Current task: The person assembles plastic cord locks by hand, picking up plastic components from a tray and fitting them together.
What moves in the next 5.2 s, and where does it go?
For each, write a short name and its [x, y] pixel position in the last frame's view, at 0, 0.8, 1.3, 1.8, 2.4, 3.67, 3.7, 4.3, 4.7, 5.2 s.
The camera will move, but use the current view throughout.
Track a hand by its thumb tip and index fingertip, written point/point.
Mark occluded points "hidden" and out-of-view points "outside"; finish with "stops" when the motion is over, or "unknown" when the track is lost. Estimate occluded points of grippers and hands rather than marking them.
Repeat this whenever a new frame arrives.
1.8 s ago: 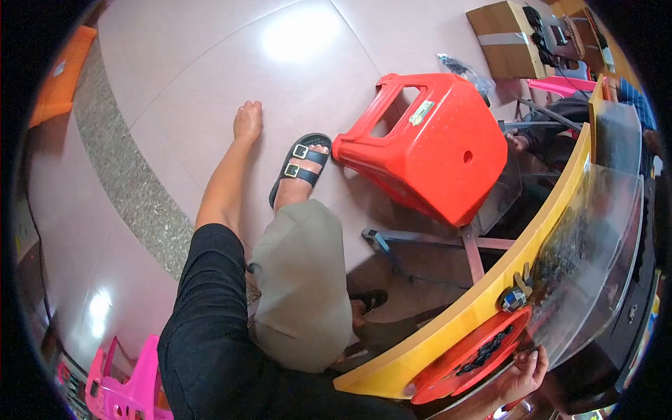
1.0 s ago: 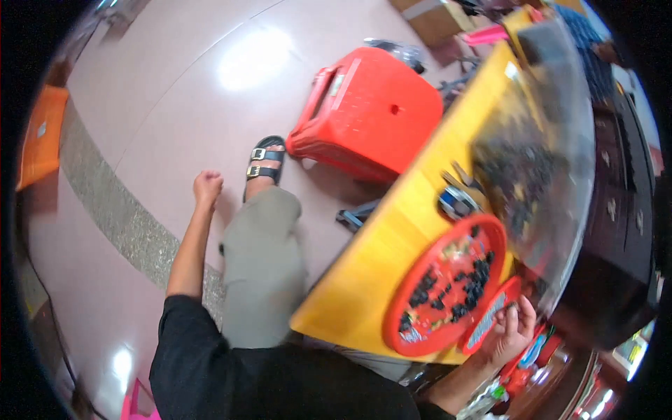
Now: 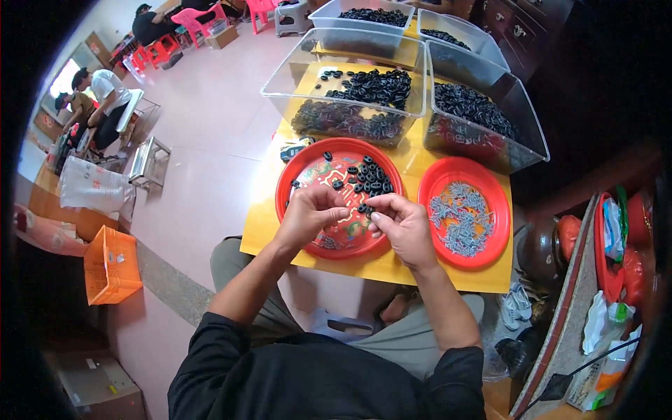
small black cord lock plunger: [365, 209] [360, 219] [358, 220] [358, 221] [358, 222] [373, 213] [377, 211] [397, 199] stops
left hand: [348, 211]/[342, 209] [349, 216]/[352, 220] [351, 219]/[351, 223] [350, 218]/[351, 224] [351, 221]/[350, 224] [335, 199]/[335, 197] [326, 188]/[326, 186] [358, 188]/[353, 180] [353, 194]/[348, 184] [351, 198]/[352, 183]
right hand: [375, 212]/[368, 203] [365, 222]/[360, 217] [365, 223]/[364, 215] [364, 225]/[364, 217] [362, 227]/[362, 220] [376, 219]/[375, 212] [380, 214]/[378, 207] [397, 203]/[398, 195] stops

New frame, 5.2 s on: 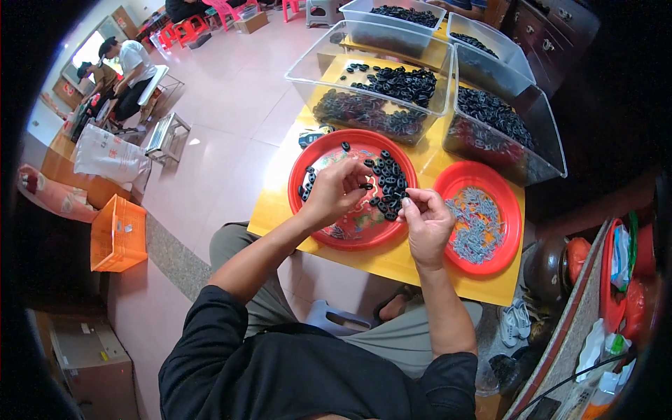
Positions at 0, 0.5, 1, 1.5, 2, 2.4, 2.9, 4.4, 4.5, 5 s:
black oval cord lock housing: [366, 187] [365, 195] [373, 201] [367, 214] [371, 221] [373, 223] [373, 223] [374, 228] [372, 231] [368, 233]
small black cord lock plunger: [405, 195] [401, 198] [396, 201] [380, 208] [377, 212] [373, 216] [371, 215] [378, 221] [375, 226] [381, 225]
left hand: [363, 189]/[367, 175] [360, 198]/[373, 190] [361, 200]/[372, 193] [362, 212]/[374, 208] [364, 218]/[368, 223] [368, 219]/[368, 227] [368, 217]/[368, 225] [368, 221]/[368, 229] [366, 224]/[368, 232] [363, 224]/[367, 233]
right hand: [405, 199]/[407, 192] [402, 202]/[402, 195] [397, 205]/[398, 196] [388, 208]/[381, 202] [386, 211]/[378, 204] [382, 214]/[373, 210] [380, 215]/[373, 210] [383, 226]/[378, 216] [381, 229]/[376, 219] [385, 226]/[381, 222]

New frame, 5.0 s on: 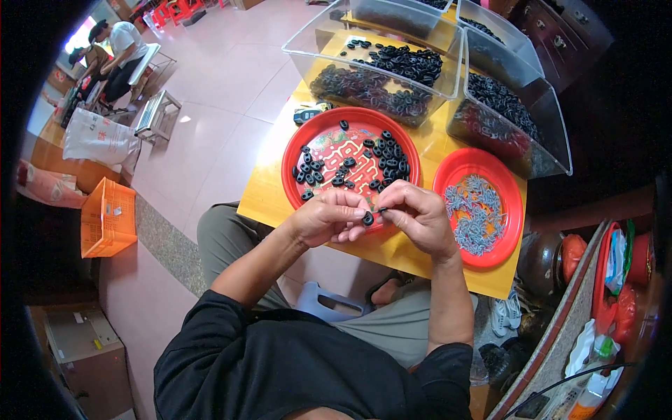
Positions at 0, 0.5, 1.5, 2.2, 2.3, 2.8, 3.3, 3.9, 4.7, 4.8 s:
black oval cord lock housing: [368, 218] [369, 212] [371, 220] [375, 218] [375, 219] [378, 205] [379, 199] [383, 201] [486, 185] [486, 185]
left hand: [363, 209]/[367, 219] [364, 210]/[363, 216] [367, 216]/[366, 221] [371, 215]/[367, 221] [372, 215]/[368, 223] [371, 201]/[369, 211] [369, 195]/[367, 205] [372, 199]/[373, 206] [321, 191]/[318, 187] [322, 190]/[319, 187]
right hand: [386, 212]/[383, 208] [386, 201]/[384, 206] [385, 208]/[390, 214] [383, 211]/[390, 218] [383, 212]/[390, 218] [384, 207]/[381, 199] [374, 209]/[377, 189] [377, 211]/[380, 187] [412, 175]/[411, 170] [368, 188]/[370, 183]

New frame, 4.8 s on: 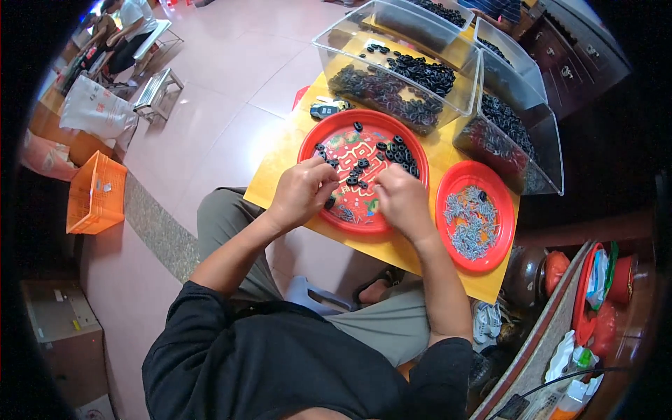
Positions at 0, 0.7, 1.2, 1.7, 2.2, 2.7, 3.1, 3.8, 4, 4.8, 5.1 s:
small black cord lock plunger: hidden [407, 186] [399, 190] [405, 191] [399, 191] [397, 190] hidden hidden hidden [386, 202] [428, 169]
left hand: [334, 184]/[332, 181] [374, 167]/[373, 163] [367, 160]/[362, 155] [389, 183]/[391, 179] [391, 191]/[391, 198] [392, 190]/[388, 198] [369, 181]/[365, 187] [357, 184]/[352, 188] [350, 182]/[345, 188] [369, 204]/[370, 214] [324, 163]/[323, 162]
right hand: [377, 188]/[380, 183] [408, 189]/[414, 187] [404, 192]/[408, 192] [407, 192]/[406, 193] [401, 193]/[401, 199] [397, 194]/[397, 202] [473, 187]/[476, 186] [494, 195]/[493, 195] [508, 180]/[506, 184] [387, 207]/[385, 206] [429, 170]/[428, 168]

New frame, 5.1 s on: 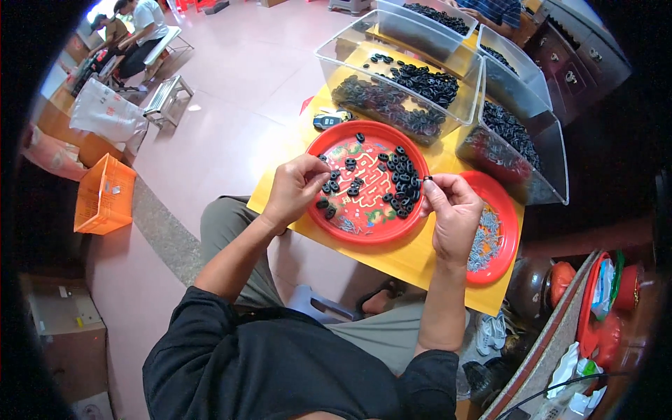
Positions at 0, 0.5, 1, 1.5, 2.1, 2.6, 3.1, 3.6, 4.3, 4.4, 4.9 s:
small black cord lock plunger: [427, 180] [429, 184] [414, 185] [392, 195] [388, 197] [386, 198] [385, 203] [385, 207] stops
black oval cord lock housing: hidden hidden [364, 188] [376, 206] [377, 212] stops
left hand: [325, 174]/[324, 172] [355, 198]/[351, 189] [361, 185]/[362, 185] [375, 207]/[376, 187] [371, 214]/[370, 193] [373, 217]/[372, 196] [375, 215]/[372, 197] [379, 215]/[376, 197] [378, 215]/[373, 197] stops
right hand: [428, 181]/[428, 179] [430, 185]/[431, 185] [413, 186]/[415, 186] [397, 193]/[399, 190] [393, 201]/[393, 199] [390, 206]/[393, 202] [389, 207]/[391, 207] [391, 208]/[391, 207] [385, 221]/[385, 199] [383, 225]/[383, 199] [377, 222]/[380, 200]

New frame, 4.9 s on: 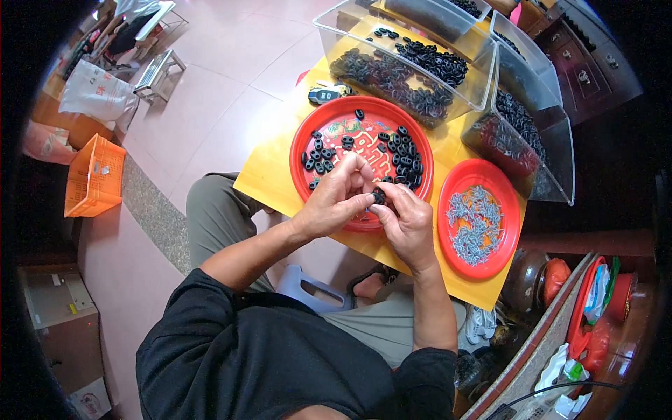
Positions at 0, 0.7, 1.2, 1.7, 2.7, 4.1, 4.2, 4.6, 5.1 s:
small black cord lock plunger: [379, 192] [387, 198] [417, 190] [396, 188] [388, 197] [376, 195] hidden hidden hidden
black oval cord lock housing: [378, 197] [383, 204] [376, 208] [386, 205] [380, 205] [371, 194] [369, 187] [373, 199] [376, 211]
left hand: [373, 198]/[369, 179] [378, 206]/[373, 187] [369, 206]/[387, 181] [381, 202]/[393, 195] [370, 205]/[377, 176] [373, 189]/[374, 174] [376, 192]/[377, 175] [366, 192]/[362, 188] [359, 205]/[363, 197]
right hand: [374, 208]/[378, 185] [389, 201]/[390, 205] [421, 185]/[418, 193] [399, 190]/[399, 189] [392, 198]/[390, 190] [375, 204]/[378, 191] [378, 200]/[382, 187] [384, 194]/[386, 185] [422, 182]/[424, 174]

